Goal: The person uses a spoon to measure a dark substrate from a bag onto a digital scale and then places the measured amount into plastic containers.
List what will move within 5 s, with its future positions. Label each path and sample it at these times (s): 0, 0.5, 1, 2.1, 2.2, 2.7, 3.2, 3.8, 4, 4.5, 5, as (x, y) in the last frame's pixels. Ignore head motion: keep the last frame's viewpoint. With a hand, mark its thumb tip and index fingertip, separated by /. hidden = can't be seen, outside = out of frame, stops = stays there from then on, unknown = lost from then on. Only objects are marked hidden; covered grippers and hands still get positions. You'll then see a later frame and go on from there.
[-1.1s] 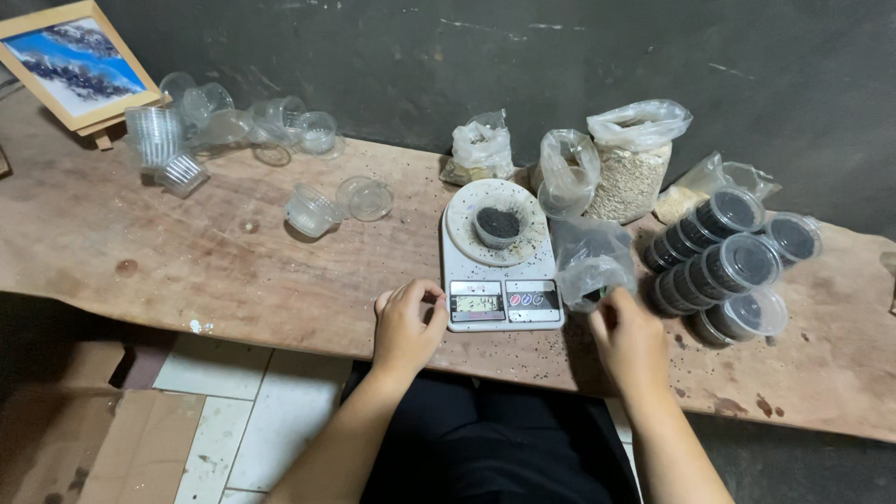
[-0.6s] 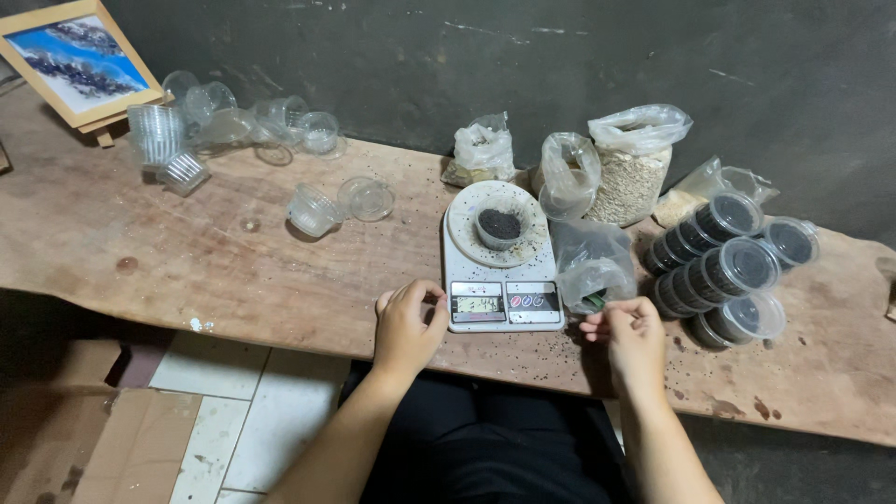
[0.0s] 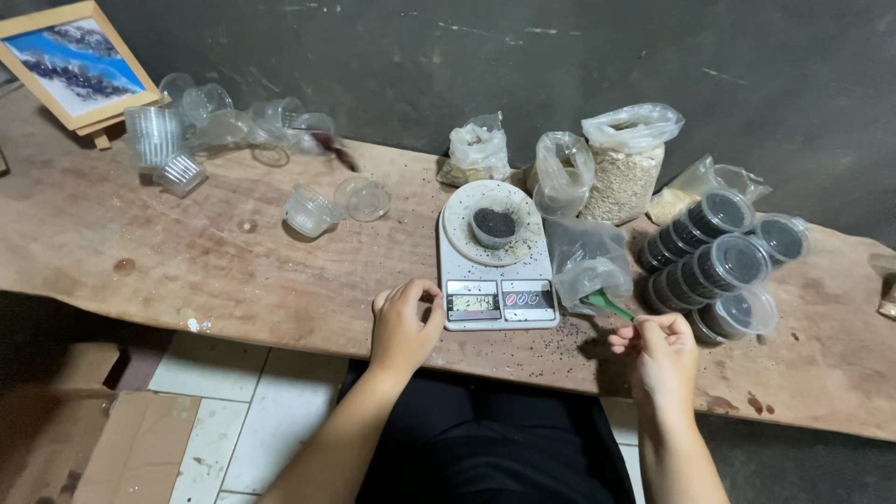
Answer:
green plastic spoon: (606, 304) (614, 301) (615, 305) (575, 250) (559, 234) (540, 206) (642, 267) (638, 288) (632, 306) (595, 305) (596, 305)
right hand: (636, 320)/(642, 320) (646, 321)/(652, 324) (656, 329)/(664, 331) (625, 268)/(629, 272) (604, 246)/(611, 251) (563, 244)/(560, 240) (687, 300)/(690, 308) (685, 317)/(692, 327) (669, 329)/(670, 339) (591, 320)/(607, 302) (570, 207)/(617, 188)

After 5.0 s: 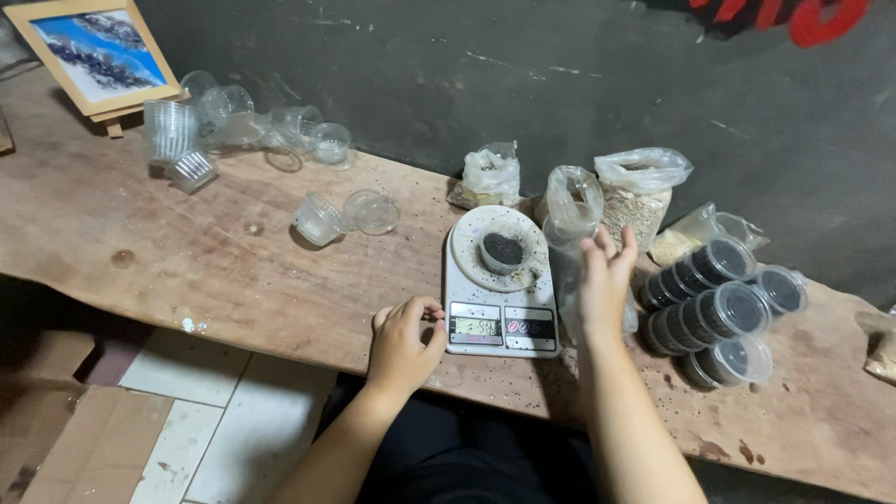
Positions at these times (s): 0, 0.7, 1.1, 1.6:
right hand: (580, 241)/(626, 226) (479, 273)/(509, 243) (485, 264)/(510, 243) (488, 285)/(509, 264)

